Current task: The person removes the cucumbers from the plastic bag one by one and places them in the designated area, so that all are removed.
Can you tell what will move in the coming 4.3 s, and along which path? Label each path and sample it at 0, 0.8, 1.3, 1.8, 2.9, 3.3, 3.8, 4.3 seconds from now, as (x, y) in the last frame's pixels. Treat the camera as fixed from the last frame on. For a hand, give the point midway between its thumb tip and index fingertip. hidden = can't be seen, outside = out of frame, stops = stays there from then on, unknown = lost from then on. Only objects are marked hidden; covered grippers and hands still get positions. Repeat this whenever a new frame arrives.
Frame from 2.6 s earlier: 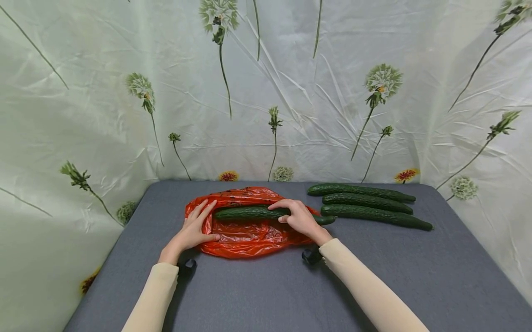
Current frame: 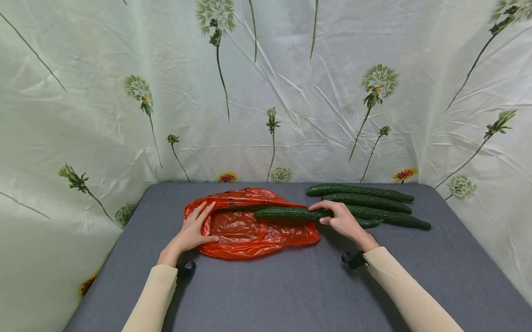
long green cucumber: (317, 215) (328, 216) (335, 217) (346, 219) (366, 223) (373, 223) (381, 223) (387, 223)
right hand: (313, 216) (324, 218) (333, 218) (343, 221) (365, 222) (370, 222) (378, 222) (383, 222)

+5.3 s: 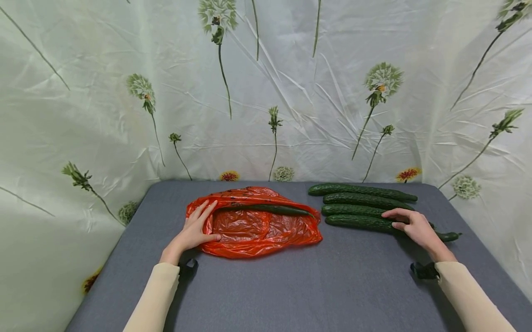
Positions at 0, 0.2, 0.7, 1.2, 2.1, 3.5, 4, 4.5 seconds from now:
left hand: (215, 220) (215, 220) (215, 220) (215, 217) (218, 210) (219, 209) unknown
right hand: (387, 221) (383, 222) (377, 219) (370, 218) (359, 216) (301, 215) (281, 215) (271, 215)

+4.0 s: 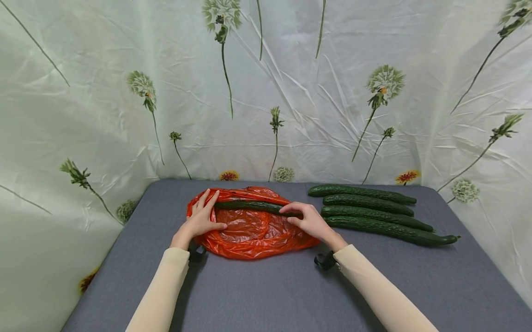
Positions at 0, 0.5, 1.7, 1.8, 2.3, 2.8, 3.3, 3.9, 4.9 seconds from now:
right hand: (281, 216) (271, 216) (263, 208) (263, 208) (262, 207) (260, 207) (260, 206) (261, 207) (269, 209)

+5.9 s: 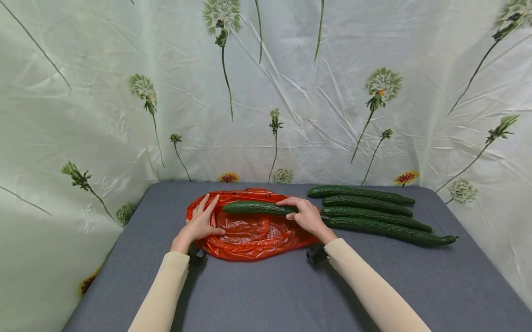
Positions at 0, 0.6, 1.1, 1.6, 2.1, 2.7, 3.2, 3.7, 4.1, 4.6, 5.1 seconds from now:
long green cucumber: (274, 208) (278, 209) (285, 209) (292, 210) (299, 212) (306, 213) (312, 216) (320, 218) (327, 219) (337, 221) (347, 225)
right hand: (278, 211) (284, 212) (290, 212) (297, 213) (304, 215) (310, 216) (317, 219) (324, 221) (331, 222) (340, 225) (350, 228)

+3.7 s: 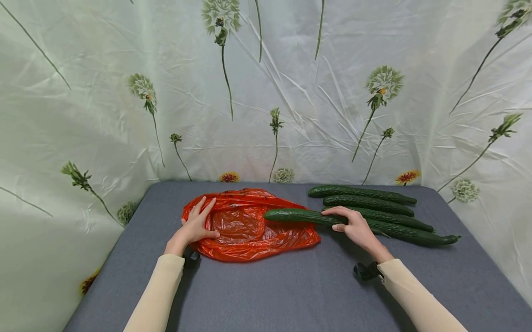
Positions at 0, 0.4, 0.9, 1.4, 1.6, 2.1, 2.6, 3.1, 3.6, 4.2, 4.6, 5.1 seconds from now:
long green cucumber: (321, 218) (328, 218) (337, 221) (347, 225) (352, 225) (364, 229) (373, 233) (381, 235) (388, 239) stops
right hand: (325, 221) (332, 222) (341, 225) (351, 228) (355, 229) (366, 233) (373, 236) (382, 238) (388, 241) (388, 241) (388, 243) (382, 240)

